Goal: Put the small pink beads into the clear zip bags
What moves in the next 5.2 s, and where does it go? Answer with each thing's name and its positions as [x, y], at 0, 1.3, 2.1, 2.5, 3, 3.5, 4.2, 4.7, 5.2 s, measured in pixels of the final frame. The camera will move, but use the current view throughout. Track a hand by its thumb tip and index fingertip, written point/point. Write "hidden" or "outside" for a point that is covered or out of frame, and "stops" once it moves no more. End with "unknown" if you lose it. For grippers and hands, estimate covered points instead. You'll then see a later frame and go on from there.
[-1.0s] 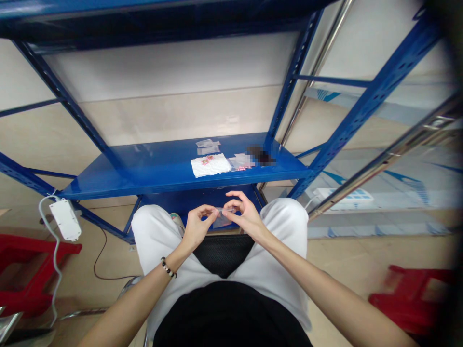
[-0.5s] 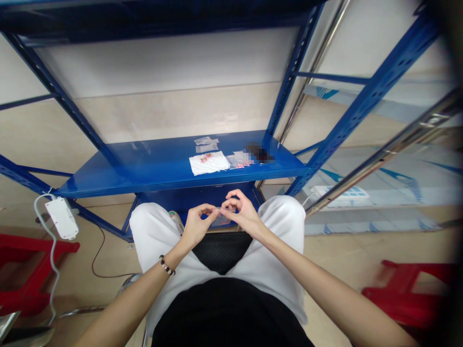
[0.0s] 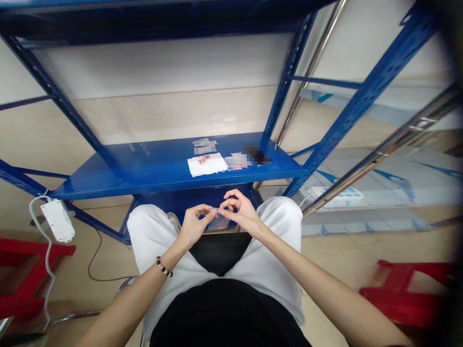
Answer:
clear zip bag with pink beads: [218, 221] [216, 215] [216, 222] [215, 221] [225, 214] [240, 151] [234, 160] stops
left hand: [217, 211]/[217, 212] [213, 207]/[214, 209] [216, 214]/[218, 217] [213, 211]/[215, 217] [215, 206]/[220, 205] [199, 203]/[200, 200] [206, 208]/[209, 207] unknown
right hand: [219, 210]/[226, 198] [221, 210]/[227, 198] [222, 213]/[223, 200] [223, 209]/[227, 215] [229, 195]/[229, 202] [246, 133]/[246, 141] [214, 136]/[212, 134] [203, 142]/[204, 142] [208, 132]/[210, 127]

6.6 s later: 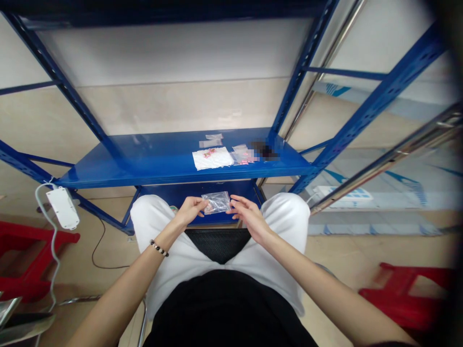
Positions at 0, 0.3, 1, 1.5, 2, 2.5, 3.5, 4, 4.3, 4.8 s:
empty clear zip bag: [216, 202] [219, 203] [224, 208] [223, 213] [217, 208] [226, 206] [218, 207] hidden hidden hidden
left hand: [213, 200]/[212, 208] [213, 201]/[213, 205] [231, 216]/[225, 218] [231, 218]/[227, 223] [216, 213]/[213, 220] [230, 228]/[228, 208] [216, 212]/[223, 200] [218, 220]/[224, 210] [215, 220]/[222, 213] [217, 224]/[222, 222]
right hand: [231, 202]/[229, 196] [229, 204]/[230, 204] [224, 213]/[228, 214] [224, 211]/[226, 217] [227, 214]/[227, 214] [230, 211]/[228, 201] [231, 216]/[217, 214] [226, 228]/[211, 225] [225, 231]/[211, 229] [221, 236]/[213, 234]

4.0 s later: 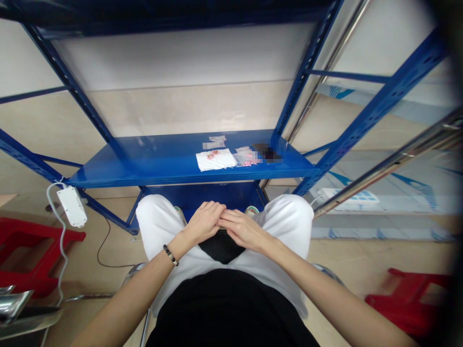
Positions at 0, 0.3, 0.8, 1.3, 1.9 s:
empty clear zip bag: hidden hidden hidden [203, 212] [198, 199]
left hand: [221, 220]/[227, 210] [218, 220]/[225, 214] [220, 224]/[225, 222] [210, 192]/[206, 194] [195, 179]/[202, 183]
right hand: [229, 228]/[214, 225] [228, 231]/[214, 229] [224, 236]/[216, 234] [237, 197]/[224, 195] [215, 153]/[213, 154]

